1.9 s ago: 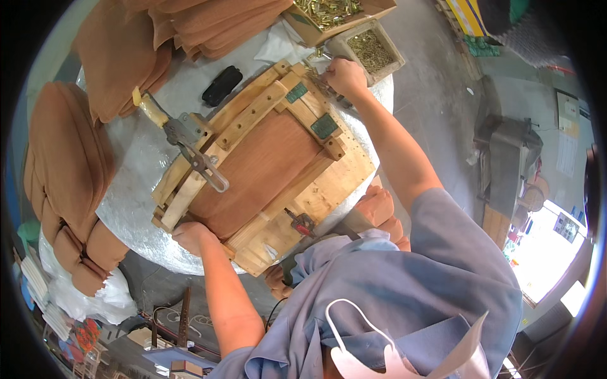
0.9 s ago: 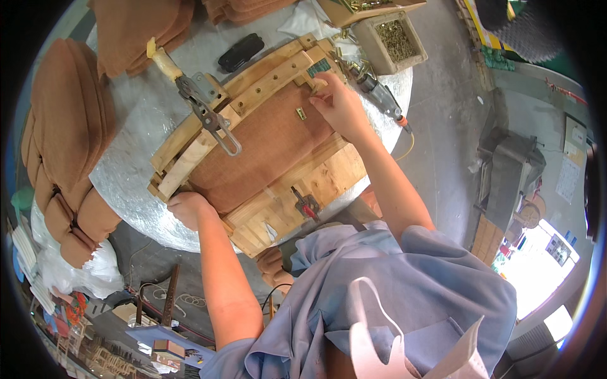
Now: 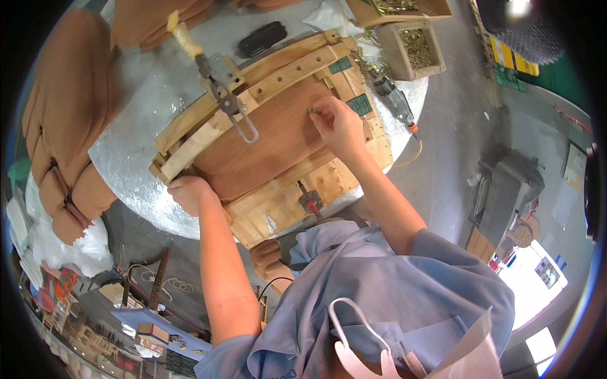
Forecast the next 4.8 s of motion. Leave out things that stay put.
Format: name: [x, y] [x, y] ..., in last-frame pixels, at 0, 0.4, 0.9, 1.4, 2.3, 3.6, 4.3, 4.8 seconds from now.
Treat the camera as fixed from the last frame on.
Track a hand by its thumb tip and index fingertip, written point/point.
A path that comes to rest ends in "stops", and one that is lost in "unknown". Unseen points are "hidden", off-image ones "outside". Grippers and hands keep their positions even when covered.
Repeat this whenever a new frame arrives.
grey pneumatic screwdriver with orange collar: [395, 100] [395, 100] [395, 100] [395, 100] [388, 96] [461, 182] [447, 193] [432, 185]
small brass bracket: [311, 111] [218, 164] [202, 169] hidden hidden hidden hidden hidden
left hand: [172, 185]/[181, 187] [174, 181]/[182, 183] [175, 181]/[183, 183] [174, 180]/[182, 182] [184, 184]/[179, 180] [448, 159]/[449, 164] [337, 211]/[332, 216] [331, 208]/[329, 212]
right hand: [314, 116]/[317, 108] [226, 162]/[219, 159] [215, 175]/[211, 173] [213, 179]/[207, 174] [382, 104]/[394, 83] [443, 199]/[453, 172] [425, 190]/[437, 172] [412, 185]/[419, 171]

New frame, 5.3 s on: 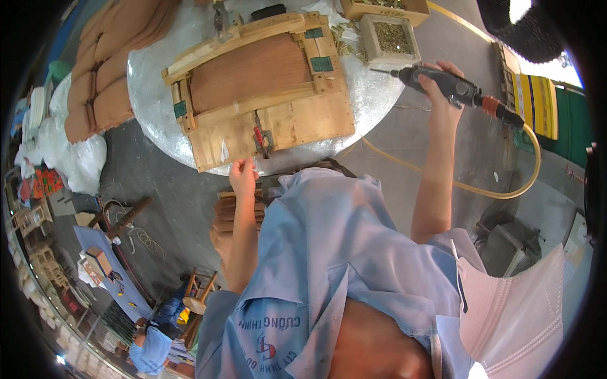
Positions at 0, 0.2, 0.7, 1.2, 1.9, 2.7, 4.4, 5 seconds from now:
grey pneumatic screwdriver with orange collar: [450, 88] [421, 96] [447, 54] [432, 48] [440, 85] [333, 106] [353, 130] [363, 123]
left hand: [250, 157]/[251, 161] [243, 150]/[237, 154] [245, 148]/[237, 156] [247, 148]/[238, 156] [241, 120]/[247, 127] [200, 125]/[213, 132] [245, 111]/[253, 114] [258, 101]/[269, 117]
right hand: [421, 76]/[438, 63] [392, 91]/[409, 74] [422, 44]/[439, 37] [410, 41]/[426, 36] [426, 76]/[440, 64] [335, 107]/[341, 75] [336, 130]/[355, 93] [328, 129]/[345, 99]

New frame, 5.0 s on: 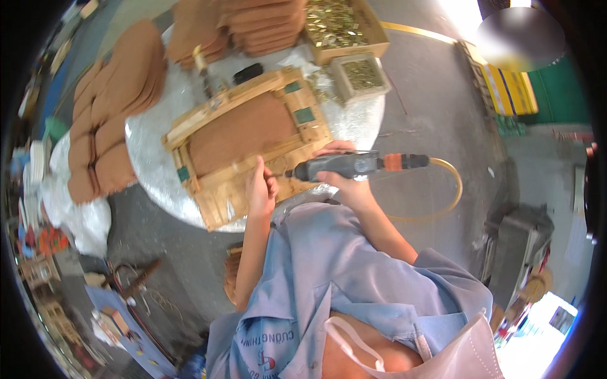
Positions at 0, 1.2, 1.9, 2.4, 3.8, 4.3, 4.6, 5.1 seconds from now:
grey pneumatic screwdriver with orange collar: [347, 166] [401, 83] [405, 74] [408, 120] [401, 71] [395, 66] [412, 75] [422, 97]
left hand: [255, 160]/[266, 172] [288, 177]/[281, 172] [290, 173]/[284, 172] [284, 103]/[307, 116] [293, 169]/[289, 165] [288, 167]/[285, 163] [287, 160]/[286, 161] [306, 109]/[316, 118]
right hand: [320, 176]/[329, 146] [378, 76]/[391, 69] [384, 69]/[397, 61] [385, 117]/[396, 94] [382, 67]/[393, 61] [377, 65]/[388, 58] [390, 68]/[403, 62] [408, 88]/[416, 78]

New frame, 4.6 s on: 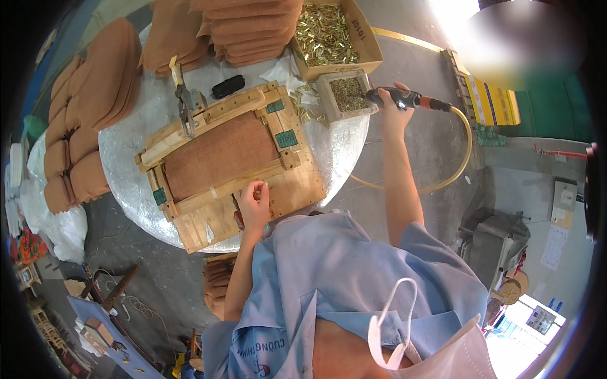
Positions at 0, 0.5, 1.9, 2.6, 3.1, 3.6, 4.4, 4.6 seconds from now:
grey pneumatic screwdriver with orange collar: [402, 99] [414, 131] [391, 79] [431, 107] [406, 169] [402, 184] [403, 201] [404, 205]
left hand: [266, 185]/[265, 185] [288, 134]/[298, 142] [270, 189]/[265, 187] [283, 166]/[285, 166] [265, 149]/[283, 145] [266, 173]/[274, 170] [268, 187]/[265, 190] [261, 181]/[264, 186]
right hand: [381, 91]/[394, 84] [401, 122]/[409, 109] [372, 77]/[385, 67] [415, 97]/[426, 82] [390, 180]/[404, 135] [391, 196]/[400, 151] [402, 208]/[410, 170] [398, 212]/[407, 175]

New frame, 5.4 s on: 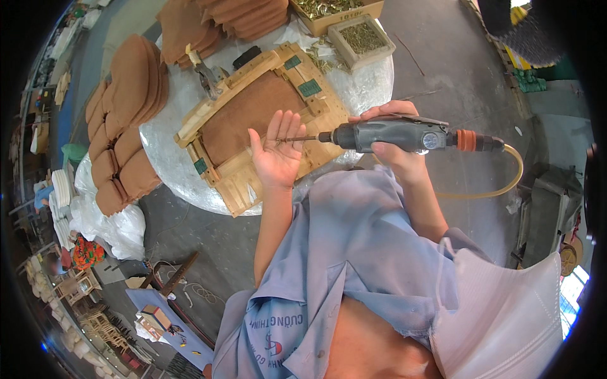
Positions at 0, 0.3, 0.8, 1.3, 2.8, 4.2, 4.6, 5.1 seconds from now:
grey pneumatic screwdriver with orange collar: [398, 135] [394, 135] [407, 138] [405, 132] [375, 91] [291, 46] [280, 40] [358, 82]
small brass screws: [281, 141] [285, 140] [296, 139] hidden hidden hidden hidden [281, 122]
left hand: [248, 131]/[277, 113] [255, 127]/[287, 113] [285, 136]/[295, 133] [302, 144]/[309, 138] [279, 104]/[290, 107] [290, 100]/[293, 84] [291, 97]/[293, 84] [265, 113]/[276, 101]
right hand: [373, 146]/[381, 105] [370, 145]/[377, 105] [384, 142]/[393, 106] [386, 134]/[394, 101] [343, 96]/[354, 69] [273, 63]/[272, 43] [269, 61]/[267, 46] [331, 92]/[339, 60]

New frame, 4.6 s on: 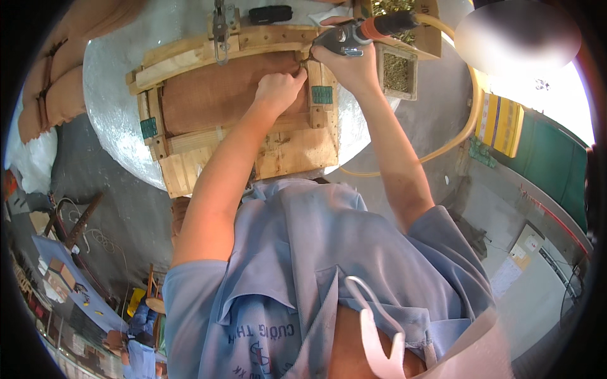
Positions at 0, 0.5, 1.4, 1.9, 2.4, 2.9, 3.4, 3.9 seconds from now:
grey pneumatic screwdriver with orange collar: [347, 38] [408, 164] [408, 219] [408, 211] [404, 205] [401, 200] [402, 195] [400, 172]
small brass screws: hidden [278, 119] [307, 136] [297, 131] [287, 127] [296, 133] [303, 136] hidden
left hand: [292, 84]/[301, 71] [267, 100]/[283, 90] [303, 131]/[312, 122] [291, 126]/[294, 123] [282, 115]/[283, 119] [294, 122]/[297, 129] [305, 126]/[301, 134] [288, 108]/[294, 121]
right hand: [317, 49]/[326, 30] [382, 158]/[406, 128] [392, 212]/[416, 191] [396, 204]/[416, 183] [393, 200]/[411, 177] [390, 196]/[408, 174] [390, 191]/[407, 169] [375, 165]/[396, 141]

